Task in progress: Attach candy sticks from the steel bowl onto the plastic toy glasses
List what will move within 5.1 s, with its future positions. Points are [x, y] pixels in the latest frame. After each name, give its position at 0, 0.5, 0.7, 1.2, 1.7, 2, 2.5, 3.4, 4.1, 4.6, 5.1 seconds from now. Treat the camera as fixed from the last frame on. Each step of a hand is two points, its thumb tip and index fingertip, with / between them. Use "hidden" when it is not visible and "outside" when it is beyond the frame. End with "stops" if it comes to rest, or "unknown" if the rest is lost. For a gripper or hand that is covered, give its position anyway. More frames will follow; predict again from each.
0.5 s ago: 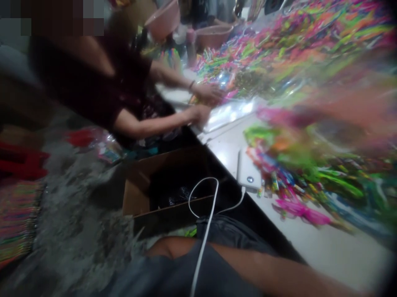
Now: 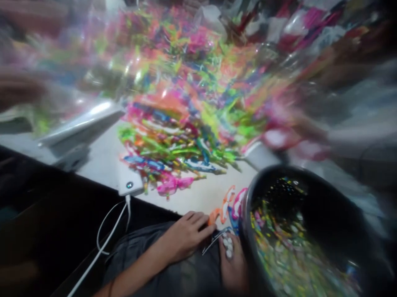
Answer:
bunch of candy sticks: [228, 246] [222, 220] [220, 210] [222, 208] [226, 209] [232, 199] [228, 214] hidden [255, 203] [244, 214] [248, 216]
blue toy glasses: [212, 242] [208, 217] [206, 207] [205, 205] [208, 207] [211, 202] [187, 197] [198, 212] [215, 205] [219, 203] [223, 201]
orange toy glasses: [213, 218] [207, 197] [204, 193] [202, 187] [198, 187] [201, 206] [195, 196] [199, 186] [210, 190] [221, 214] [221, 212]
left hand: [207, 237]/[216, 226] [205, 203]/[207, 193] [201, 195]/[202, 187] [201, 195]/[205, 194] [197, 190]/[195, 180] [208, 203]/[209, 200] [196, 195]/[193, 197] [189, 182]/[189, 200] [220, 207]/[220, 203] [212, 214]/[220, 216] [219, 213]/[220, 215]

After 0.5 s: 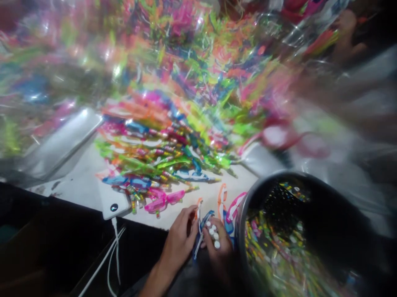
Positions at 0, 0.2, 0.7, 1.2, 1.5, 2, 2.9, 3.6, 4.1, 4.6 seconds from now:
bunch of candy sticks: [216, 236] [213, 226] [214, 230] [219, 229] [224, 219] [221, 233] hidden [248, 235] [236, 244] [239, 251]
blue toy glasses: [201, 232] [199, 222] [195, 227] [200, 226] [202, 222] [176, 216] [184, 244] [203, 235] [207, 234] [211, 234]
orange toy glasses: [199, 213] [196, 209] [193, 204] [188, 204] [192, 227] [185, 214] [185, 211] [197, 216] [209, 247] [207, 249]
left hand: [196, 221]/[199, 208] [192, 211]/[194, 200] [191, 215]/[196, 210] [187, 209]/[185, 195] [198, 224]/[201, 217] [185, 214]/[183, 213] [171, 213]/[176, 224] [208, 237]/[209, 231] [198, 249]/[208, 249] [204, 252]/[207, 253]

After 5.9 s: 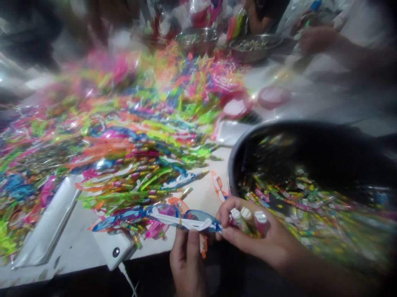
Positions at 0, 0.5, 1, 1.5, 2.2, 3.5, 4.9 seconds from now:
bunch of candy sticks: [247, 219] [243, 200] [234, 200] [233, 205] [235, 213] [234, 229] hidden
blue toy glasses: [182, 219] [153, 170] hidden hidden hidden hidden hidden
orange toy glasses: [189, 223] [169, 194] [176, 197] [176, 202] [176, 212] [182, 218] hidden
left hand: [194, 225]/[193, 222] [165, 174]/[170, 184] [179, 196]/[173, 183] [168, 201]/[171, 183] [177, 211]/[167, 196] [182, 216]/[176, 210] [220, 200]/[222, 186]
right hand: [221, 228]/[226, 229] [223, 197]/[215, 196] [218, 199]/[211, 205] [213, 204]/[211, 208] [216, 210]/[213, 206] [229, 224]/[215, 213] unknown

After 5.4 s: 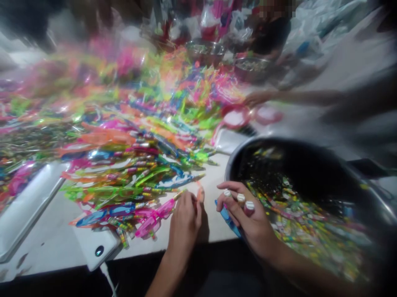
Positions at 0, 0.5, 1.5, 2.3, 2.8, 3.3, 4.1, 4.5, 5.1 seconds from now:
bunch of candy sticks: [240, 201] [230, 210] [230, 207] [228, 214] [235, 206] [235, 185] [222, 195] [216, 209] [215, 214]
orange toy glasses: [200, 196] [202, 204] [180, 207] [179, 209] [177, 186] hidden hidden hidden hidden
blue toy glasses: [229, 219] [229, 219] [229, 219] [229, 219] [229, 219] [229, 219] [188, 221] [182, 208] [177, 216]
left hand: [198, 201]/[198, 206] [195, 205]/[184, 183] [191, 204]/[173, 204] [192, 208]/[173, 208] [187, 188]/[184, 185] [171, 178]/[176, 171] [193, 220]/[197, 210] [175, 204]/[177, 190] [170, 218]/[159, 211]
right hand: [225, 197]/[219, 189] [216, 204]/[206, 193] [217, 203]/[211, 196] [217, 210]/[207, 200] [220, 199]/[212, 188] [228, 184]/[219, 181] [214, 198]/[207, 191] [208, 212]/[200, 206] [206, 215]/[203, 224]

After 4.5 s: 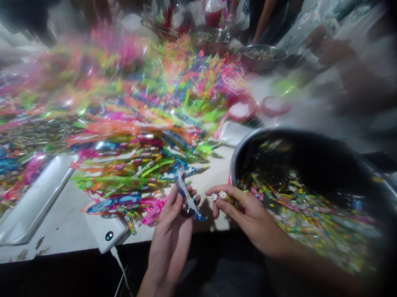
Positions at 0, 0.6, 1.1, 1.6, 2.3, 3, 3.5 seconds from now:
bunch of candy sticks: [222, 197] [220, 202] [222, 196] [221, 201] [236, 209] [230, 213] [236, 215]
blue toy glasses: [188, 196] [183, 203] [181, 197] [182, 196] [189, 208] [189, 205] [186, 208]
left hand: [181, 192]/[183, 180] [177, 204]/[166, 198] [181, 204]/[168, 201] [181, 199]/[170, 198] [150, 172]/[173, 212] [167, 169]/[172, 210] [177, 171]/[173, 213]
right hand: [214, 200]/[205, 194] [212, 203]/[209, 212] [217, 195]/[218, 216] [211, 204]/[206, 205] [228, 229]/[218, 225] [219, 234]/[222, 234] [219, 229]/[215, 242]

